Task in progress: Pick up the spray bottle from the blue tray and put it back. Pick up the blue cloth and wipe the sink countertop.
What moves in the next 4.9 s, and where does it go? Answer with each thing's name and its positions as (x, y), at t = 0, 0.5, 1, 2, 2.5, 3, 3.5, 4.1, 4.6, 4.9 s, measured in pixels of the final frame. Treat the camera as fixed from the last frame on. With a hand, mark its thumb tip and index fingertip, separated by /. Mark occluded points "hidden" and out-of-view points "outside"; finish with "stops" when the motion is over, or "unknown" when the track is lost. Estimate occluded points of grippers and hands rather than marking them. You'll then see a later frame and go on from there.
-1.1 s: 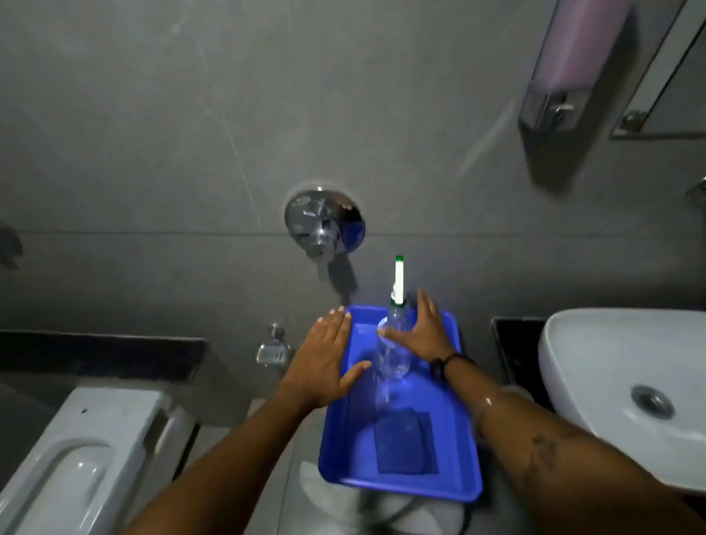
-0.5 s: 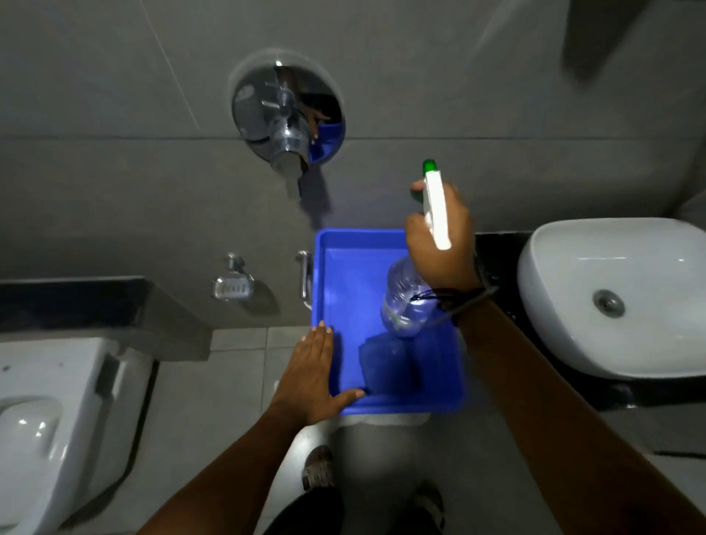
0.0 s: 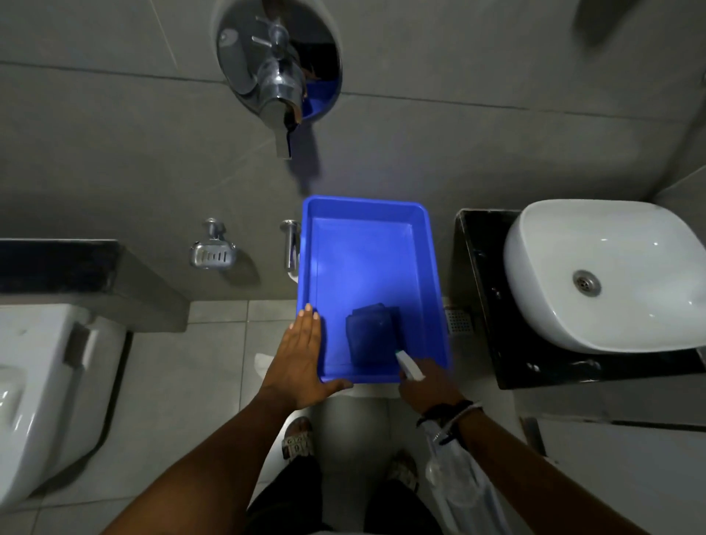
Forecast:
clear spray bottle with white and green trigger: (449, 458) (439, 457) (444, 461) (372, 230) (376, 224) stops
folded blue cloth: (374, 335) (374, 335) (374, 335) (374, 335) (371, 329) (373, 334) (454, 321) (519, 361) (513, 357) (482, 282)
left hand: (355, 381)/(317, 311) (356, 382)/(317, 312) (355, 382)/(316, 311) (355, 377)/(318, 310) (357, 331)/(350, 333) (375, 326)/(372, 330) (461, 322)/(466, 315) (542, 402)/(541, 367) (544, 422)/(531, 359) (505, 343)/(498, 284)
right hand: (401, 379)/(402, 382) (381, 357)/(392, 374) (393, 364)/(401, 360) (376, 181)/(379, 159) (375, 335)/(393, 321) (393, 338)/(409, 334) (497, 308)/(496, 312) (607, 306)/(610, 306) (602, 306)/(609, 304) (598, 307)/(610, 304)

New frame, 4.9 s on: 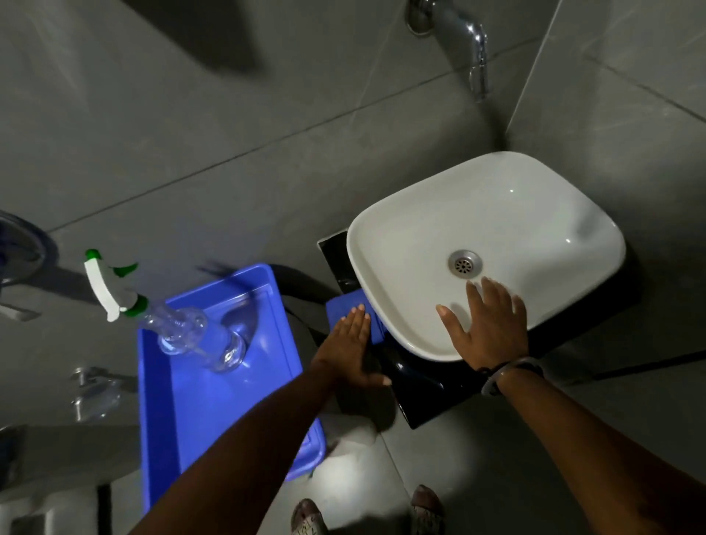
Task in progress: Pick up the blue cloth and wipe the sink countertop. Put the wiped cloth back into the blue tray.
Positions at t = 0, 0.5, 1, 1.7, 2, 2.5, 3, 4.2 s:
folded blue cloth: (353, 315) (329, 247) (378, 346) (423, 386) (460, 388) (619, 293) (470, 383) (220, 450)
left hand: (388, 379)/(365, 313) (361, 309)/(351, 248) (418, 424)/(396, 339) (436, 386)/(394, 319) (451, 390)/(412, 318) (451, 394)/(409, 322) (462, 392)/(414, 321) (221, 456)/(207, 472)
right hand: (443, 310)/(471, 291) (445, 310)/(469, 290) (443, 309)/(468, 291) (402, 435)/(412, 387) (428, 440)/(442, 393) (566, 315)/(601, 286) (427, 447)/(445, 392) (229, 433)/(248, 415)

